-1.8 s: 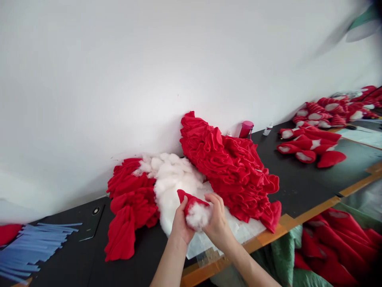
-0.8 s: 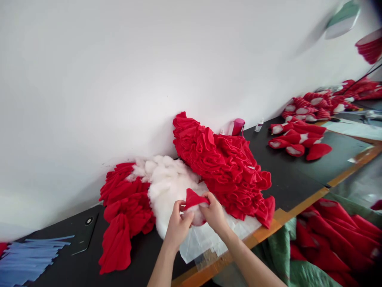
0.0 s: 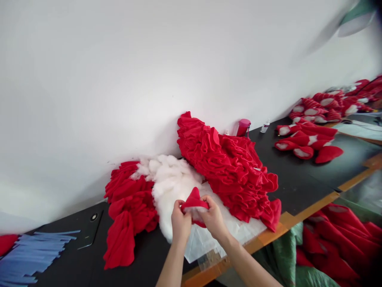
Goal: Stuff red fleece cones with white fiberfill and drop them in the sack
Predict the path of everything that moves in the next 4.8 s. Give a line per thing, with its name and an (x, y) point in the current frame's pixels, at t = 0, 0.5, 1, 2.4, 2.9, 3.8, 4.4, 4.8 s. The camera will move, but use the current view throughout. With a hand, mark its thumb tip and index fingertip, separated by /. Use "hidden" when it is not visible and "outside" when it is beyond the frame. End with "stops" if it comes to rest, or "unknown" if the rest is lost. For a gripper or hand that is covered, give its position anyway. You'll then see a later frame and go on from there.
red fleece cone: (194, 201) (194, 204) (196, 204) (185, 212) (183, 211) (138, 208) (156, 201) (174, 201)
left hand: (192, 212)/(187, 205) (191, 214)/(186, 210) (192, 218)/(190, 203) (178, 201)/(186, 202) (188, 211)/(183, 199) (140, 197)/(144, 199) (146, 195)/(156, 192) (169, 197)/(169, 194)
right hand: (201, 209)/(202, 203) (201, 212)/(201, 205) (202, 212)/(201, 205) (203, 205)/(202, 203) (195, 217)/(189, 206) (173, 177)/(175, 178) (163, 199)/(158, 197) (180, 198)/(182, 200)

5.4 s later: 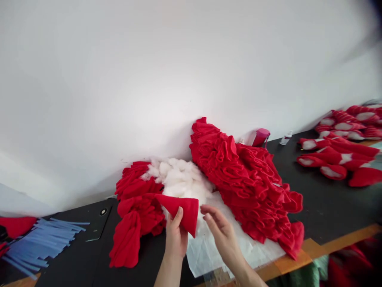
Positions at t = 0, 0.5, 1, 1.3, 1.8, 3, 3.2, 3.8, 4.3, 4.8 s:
red fleece cone: (181, 210) (182, 211) (168, 209) (160, 208) (185, 206) (156, 243) (160, 262) (168, 283) (165, 279) (159, 277)
left hand: (184, 207)/(182, 201) (188, 210)/(187, 207) unknown
right hand: (204, 213)/(200, 207) (197, 226)/(190, 224) (191, 191)/(193, 194) (175, 201)/(175, 188) (196, 212)/(193, 204) (173, 271)/(168, 260) outside outside outside/(174, 274) (171, 281)/(170, 275)

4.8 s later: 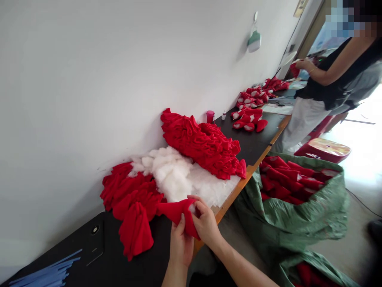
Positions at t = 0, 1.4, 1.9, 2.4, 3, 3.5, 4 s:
red fleece cone: (181, 214) (209, 219) outside hidden hidden hidden hidden
red fleece cone: hidden hidden hidden hidden (135, 228) (135, 228) (127, 213)
left hand: (184, 212)/(184, 205) (191, 205)/(191, 202) unknown
right hand: (189, 210)/(187, 208) (227, 234)/(229, 239) outside (229, 254)/(230, 254) (188, 208)/(175, 208) (201, 211)/(190, 209) (203, 192)/(199, 195)

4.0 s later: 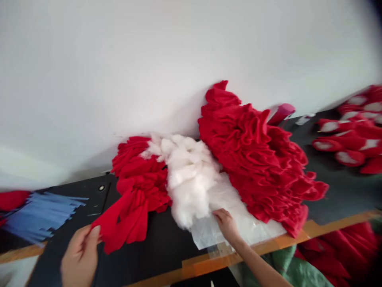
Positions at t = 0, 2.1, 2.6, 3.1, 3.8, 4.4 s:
red fleece cone: (112, 219) outside outside (175, 275) (188, 256) (200, 239)
large white fiberfill clump: hidden hidden hidden hidden (248, 140) outside
left hand: (97, 230)/(97, 231) (136, 251)/(145, 240) (155, 255)/(165, 245) (162, 237)/(166, 237) unknown

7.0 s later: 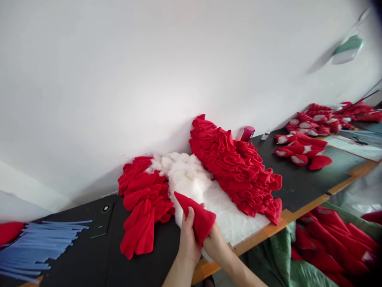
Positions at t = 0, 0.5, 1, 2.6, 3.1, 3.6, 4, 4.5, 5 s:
red fleece cone: (198, 217) (181, 206) hidden (191, 213) (196, 207) (194, 206) (195, 212) (195, 215) (193, 216)

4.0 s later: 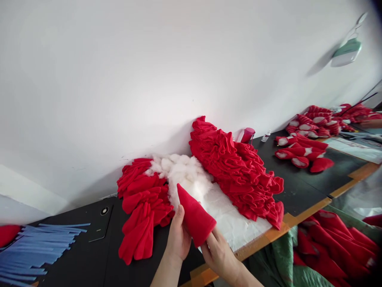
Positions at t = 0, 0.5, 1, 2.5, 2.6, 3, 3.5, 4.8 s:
red fleece cone: (196, 217) (196, 220) (194, 221) (196, 178) (195, 177) (196, 184) (192, 204) (208, 210)
white fiberfill tuft: hidden hidden hidden (203, 162) (203, 167) (203, 189) (202, 211) (208, 223)
left hand: (184, 205)/(192, 199) (192, 209)/(191, 200) (189, 207)/(193, 202) (198, 171)/(195, 168) (195, 170)/(195, 169) (190, 175)/(199, 176) (190, 193)/(200, 194) (198, 217)/(197, 214)
right hand: (204, 236)/(192, 218) (196, 246)/(184, 223) (197, 255)/(181, 234) (196, 164)/(195, 165) unknown

